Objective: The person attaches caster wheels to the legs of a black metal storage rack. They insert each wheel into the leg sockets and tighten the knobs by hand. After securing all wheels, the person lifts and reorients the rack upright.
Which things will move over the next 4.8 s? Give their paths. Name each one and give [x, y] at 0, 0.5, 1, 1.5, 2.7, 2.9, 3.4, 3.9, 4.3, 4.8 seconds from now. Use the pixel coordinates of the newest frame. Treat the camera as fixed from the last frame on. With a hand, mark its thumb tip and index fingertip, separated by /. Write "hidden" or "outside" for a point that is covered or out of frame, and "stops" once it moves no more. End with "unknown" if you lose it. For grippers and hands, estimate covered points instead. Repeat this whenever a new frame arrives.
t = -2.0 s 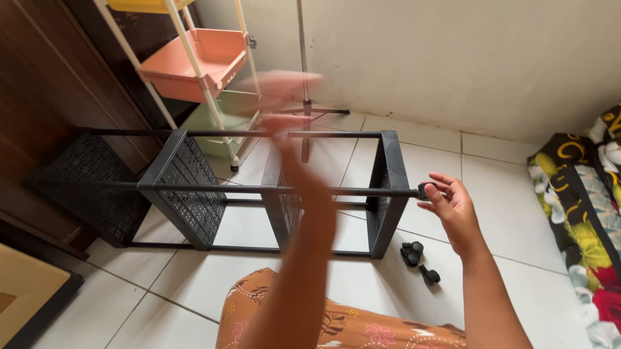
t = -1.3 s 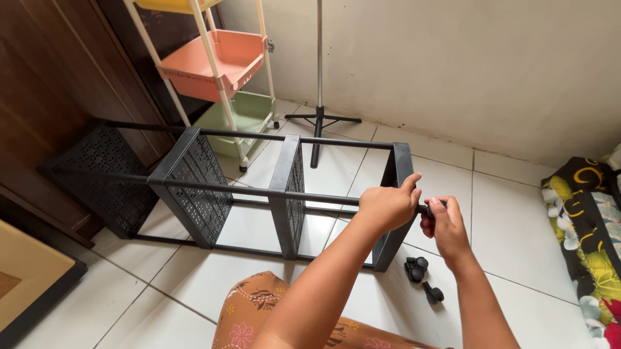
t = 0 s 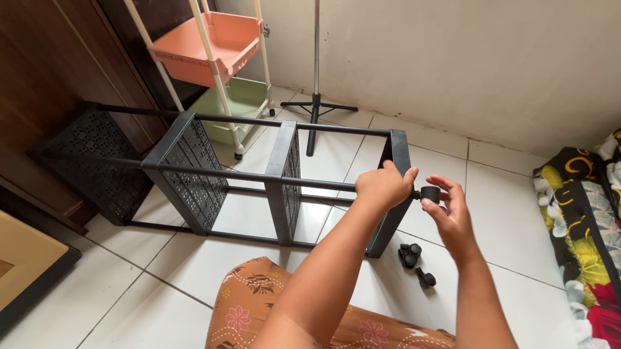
black caster wheel: [430, 195] [429, 191] [428, 192] [428, 192] [429, 191] [429, 191] [428, 192] [429, 195] [430, 198] [433, 210]
left hand: [413, 169]/[386, 173] [412, 170]/[387, 173] [412, 171]/[387, 175] [413, 172]/[387, 176] [413, 172]/[387, 176] [413, 172]/[387, 176] [413, 173]/[386, 175] [413, 174]/[386, 180] [415, 178]/[387, 183] [420, 193]/[392, 200]
right hand: [426, 201]/[432, 178] [427, 196]/[428, 184] [435, 190]/[429, 184] [425, 196]/[429, 181] [419, 197]/[423, 180] [419, 197]/[423, 180] [418, 197]/[423, 181] [420, 199]/[422, 184] [421, 202]/[422, 189] [424, 215]/[423, 202]

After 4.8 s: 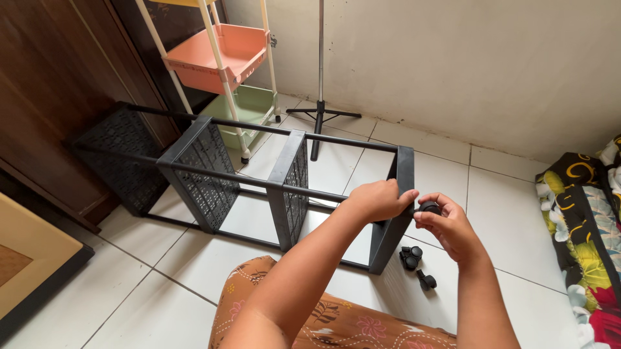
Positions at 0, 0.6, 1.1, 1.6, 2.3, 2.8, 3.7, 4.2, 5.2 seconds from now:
black metal storage rack: [249, 183] [252, 175] [253, 171] [253, 172] [254, 171] [254, 169] [264, 169] [260, 168] [250, 177]
black caster wheel: [429, 209] [421, 217] [422, 217] [419, 217] [423, 218] [422, 212] [424, 214] [424, 213] [417, 230]
left hand: [416, 193]/[390, 200] [413, 197]/[387, 200] [413, 195]/[386, 201] [412, 195]/[387, 198] [407, 183]/[390, 195] [408, 187]/[397, 195] [402, 194]/[394, 200] [399, 194]/[390, 194] [390, 216]/[390, 220]
right hand: [420, 215]/[420, 202] [421, 194]/[413, 203] [430, 187]/[421, 202] [420, 193]/[423, 206] [442, 180]/[423, 203] [435, 172]/[407, 179] [446, 181]/[425, 202] [450, 185]/[428, 203] [418, 221]/[384, 206]

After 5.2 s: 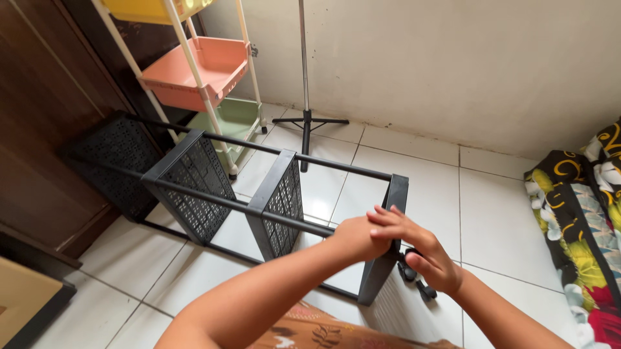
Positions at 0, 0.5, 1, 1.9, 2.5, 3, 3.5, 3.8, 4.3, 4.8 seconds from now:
black metal storage rack: [236, 205] [243, 191] [245, 187] [246, 206] [243, 211] [228, 231] [228, 222] stops
black caster wheel: [411, 257] [402, 245] [408, 246] [419, 248] [419, 253] [418, 286] stops
black caster wheel: [427, 292] hidden hidden hidden [440, 266] [431, 211] [425, 201] [420, 202] [428, 204] [435, 204]
left hand: [383, 237]/[384, 240] [383, 235]/[381, 245] [387, 223]/[385, 228] [401, 210]/[384, 225] [401, 210]/[383, 226] [400, 236]/[375, 247] [411, 168]/[398, 174] [407, 175]/[398, 184] [412, 189]/[408, 190] [417, 189]/[414, 188]
right hand: [412, 255]/[376, 234] [406, 217]/[377, 228] [403, 212]/[378, 222] [409, 287]/[424, 272] [431, 269]/[439, 268] [414, 204]/[415, 197] [405, 197]/[406, 186] [406, 199]/[407, 190] [410, 198]/[414, 190] [415, 199]/[424, 192]

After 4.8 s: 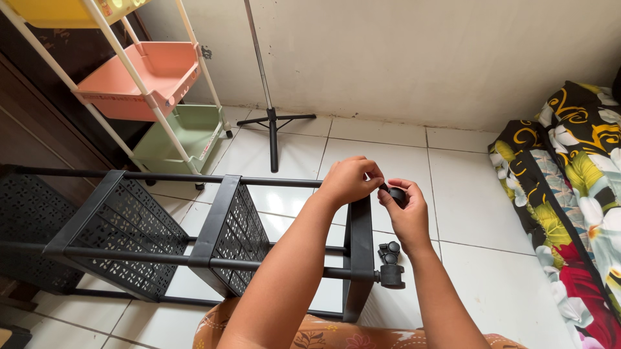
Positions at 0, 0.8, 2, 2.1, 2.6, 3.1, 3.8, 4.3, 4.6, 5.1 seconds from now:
black caster wheel: [397, 197] [399, 197] [397, 192] [397, 189] [400, 186] [393, 186] [386, 185] stops
left hand: [380, 182]/[378, 181] [380, 182]/[378, 182] [378, 178]/[376, 178] [377, 178]/[375, 177] [380, 172]/[377, 172] [365, 155]/[354, 178] [370, 163]/[361, 175] [371, 167]/[360, 178] stops
right hand: [380, 192]/[388, 183] [382, 193]/[390, 185] [382, 193]/[395, 178] [384, 193]/[397, 177] [388, 192]/[405, 177] [383, 194]/[395, 173] [376, 193]/[390, 171] [375, 191]/[388, 169] [374, 191]/[388, 169] [391, 185]/[392, 172]

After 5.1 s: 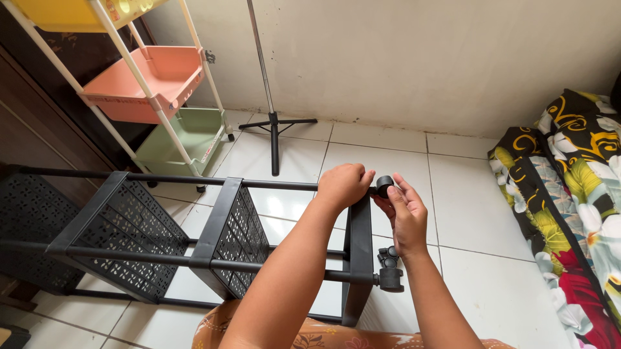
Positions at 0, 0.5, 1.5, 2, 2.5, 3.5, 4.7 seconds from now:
left hand: [373, 172]/[361, 181] [382, 171]/[370, 175] [393, 201]/[376, 186] [389, 203]/[378, 178] [392, 199]/[374, 191] [392, 199]/[387, 177] [390, 195]/[384, 180]
right hand: [392, 189]/[393, 176] [402, 189]/[391, 181] [407, 188]/[391, 182] [399, 187]/[390, 184] [399, 184]/[392, 193] stops

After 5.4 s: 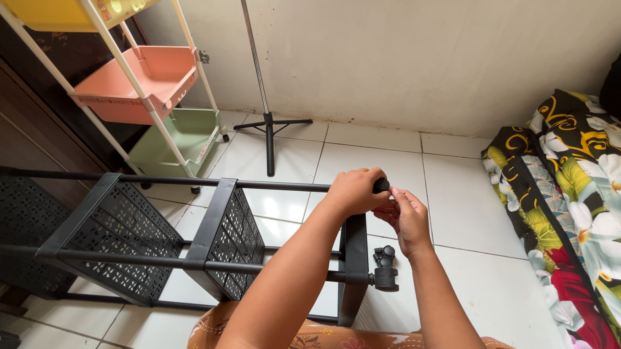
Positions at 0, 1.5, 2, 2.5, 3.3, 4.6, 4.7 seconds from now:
black metal storage rack: [184, 246] [187, 245] [186, 242] [185, 246] [186, 249] [168, 277] [171, 279]
black caster wheel: [385, 278] [385, 278] [385, 278] [385, 278] [385, 278] outside outside
black caster wheel: [380, 185] [378, 182] [376, 181] [374, 184] [375, 187] [394, 262] [395, 274]
left hand: [387, 194]/[381, 181] [341, 177]/[338, 189] [340, 179]/[339, 188] [340, 181]/[340, 191] [343, 177]/[337, 192] [339, 221]/[334, 225] [336, 230]/[332, 229]
right hand: [395, 189]/[384, 194] [375, 195]/[375, 175] [371, 191]/[372, 173] [369, 195]/[372, 178] [378, 181]/[372, 177] [347, 234]/[347, 242] [345, 247]/[345, 244]

